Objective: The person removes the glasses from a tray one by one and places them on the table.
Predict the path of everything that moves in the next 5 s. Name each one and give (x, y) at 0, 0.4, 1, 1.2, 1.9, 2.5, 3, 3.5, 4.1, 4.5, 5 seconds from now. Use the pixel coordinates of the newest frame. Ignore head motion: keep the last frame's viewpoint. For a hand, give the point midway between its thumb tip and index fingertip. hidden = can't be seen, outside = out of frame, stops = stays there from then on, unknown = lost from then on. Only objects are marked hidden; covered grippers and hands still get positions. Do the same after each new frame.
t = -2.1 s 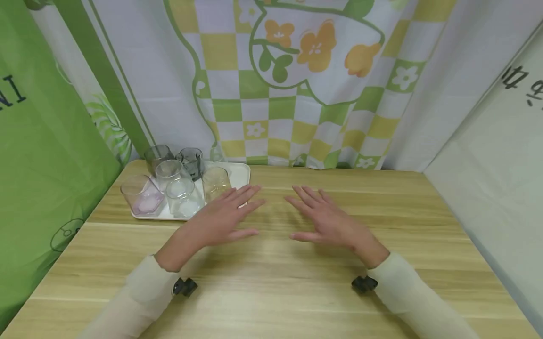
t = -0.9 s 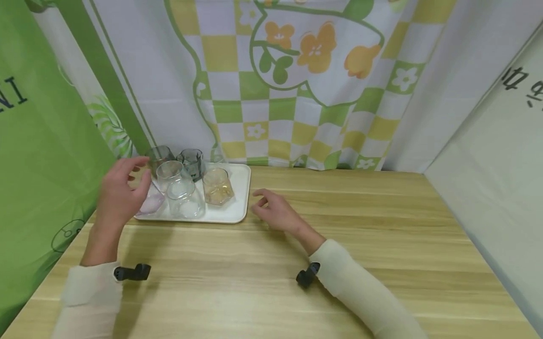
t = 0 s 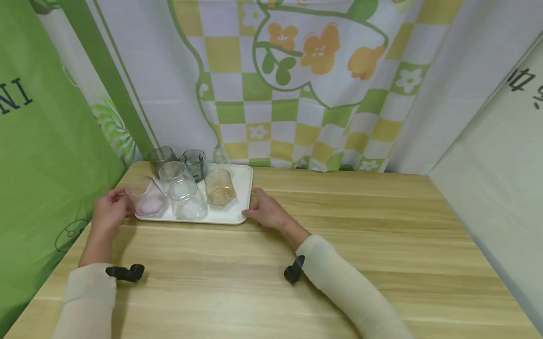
white rectangular tray: (196, 195) (197, 195) (212, 194) (221, 195) (241, 197) (241, 197) (253, 199) (269, 200) (287, 202) stops
pink glass: (148, 198) (148, 198) (164, 200) (174, 201) (197, 203) (197, 203) (207, 204) (226, 204) (245, 206) stops
smoky gray glass: (164, 161) (164, 161) (176, 162) (185, 163) (204, 165) (204, 166) (216, 167) (232, 169) (250, 169) stops
clear faceted glass: (175, 177) (175, 177) (188, 177) (198, 178) (221, 181) (221, 180) (232, 183) (250, 185) (269, 187) stops
clear gold-rimmed glass: (187, 201) (187, 200) (204, 200) (215, 202) (239, 203) (239, 203) (250, 205) (268, 207) (288, 209) stops
left hand: (135, 192) (138, 201) (155, 204) (165, 206) (187, 205) (189, 203) (200, 205) (218, 207) (236, 212) (239, 209) (252, 197)
right hand: (252, 200) (252, 199) (266, 200) (275, 201) (297, 201) (298, 202) (310, 206) (326, 208) (343, 210) stops

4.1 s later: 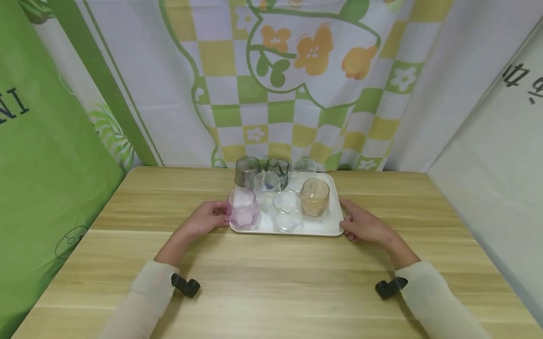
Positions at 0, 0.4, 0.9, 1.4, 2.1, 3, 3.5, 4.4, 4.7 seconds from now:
pink glass: (243, 208) (244, 208) (244, 207) (243, 208) (233, 197) (186, 180) (173, 180) stops
left hand: (235, 214) (238, 211) (250, 199) (252, 201) (244, 191) (192, 168) (176, 168) (184, 160) (213, 162)

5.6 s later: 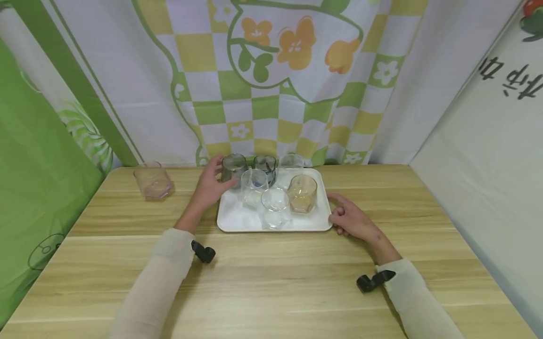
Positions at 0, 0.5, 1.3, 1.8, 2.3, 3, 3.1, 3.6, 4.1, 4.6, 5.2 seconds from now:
smoky gray glass: (234, 170) (234, 169) (232, 170) (227, 171) (207, 170) (191, 174) stops
left hand: (234, 167) (237, 166) (238, 168) (233, 167) (212, 165) (195, 169) (193, 169) (191, 170) (190, 170) (189, 166) (209, 164)

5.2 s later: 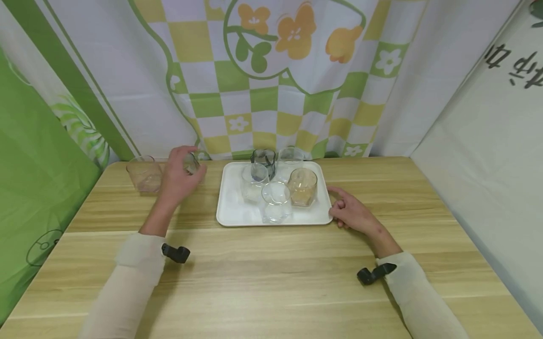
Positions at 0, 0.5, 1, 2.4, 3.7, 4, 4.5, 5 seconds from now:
clear faceted glass: (255, 183) (255, 183) (255, 183) (251, 180) (221, 164) (215, 166) (210, 166) (209, 168)
left hand: (207, 159) (237, 168) (256, 172) (261, 171) (226, 154) (221, 154) (215, 154) (213, 158)

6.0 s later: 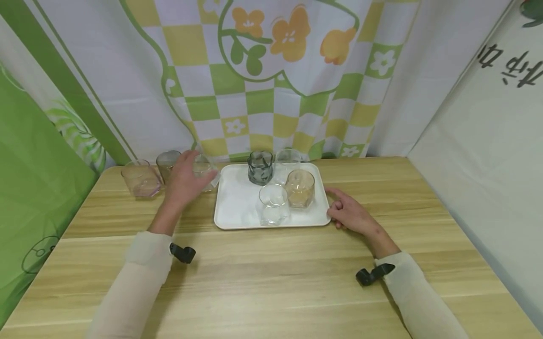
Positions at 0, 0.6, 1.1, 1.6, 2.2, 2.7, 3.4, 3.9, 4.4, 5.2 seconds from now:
clear gold-rimmed glass: (273, 204) (273, 204) (273, 204) (273, 202) (273, 203) (271, 203) (263, 201) (247, 198) (230, 198) (195, 195)
left hand: (213, 161) (245, 174) (278, 197) (282, 198) (282, 197) (280, 198) (272, 195) (255, 192) (238, 190) (203, 186)

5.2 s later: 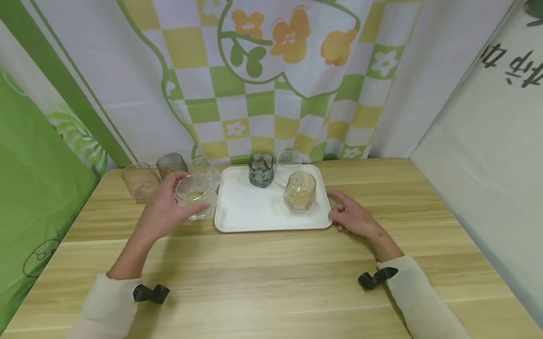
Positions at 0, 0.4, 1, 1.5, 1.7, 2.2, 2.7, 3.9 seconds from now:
clear gold-rimmed glass: (196, 197) (181, 197) (156, 195) (146, 198) (143, 201) (138, 204) stops
left hand: (203, 189) (189, 188) (166, 185) (153, 188) (150, 190) (146, 192) (146, 194) (145, 189)

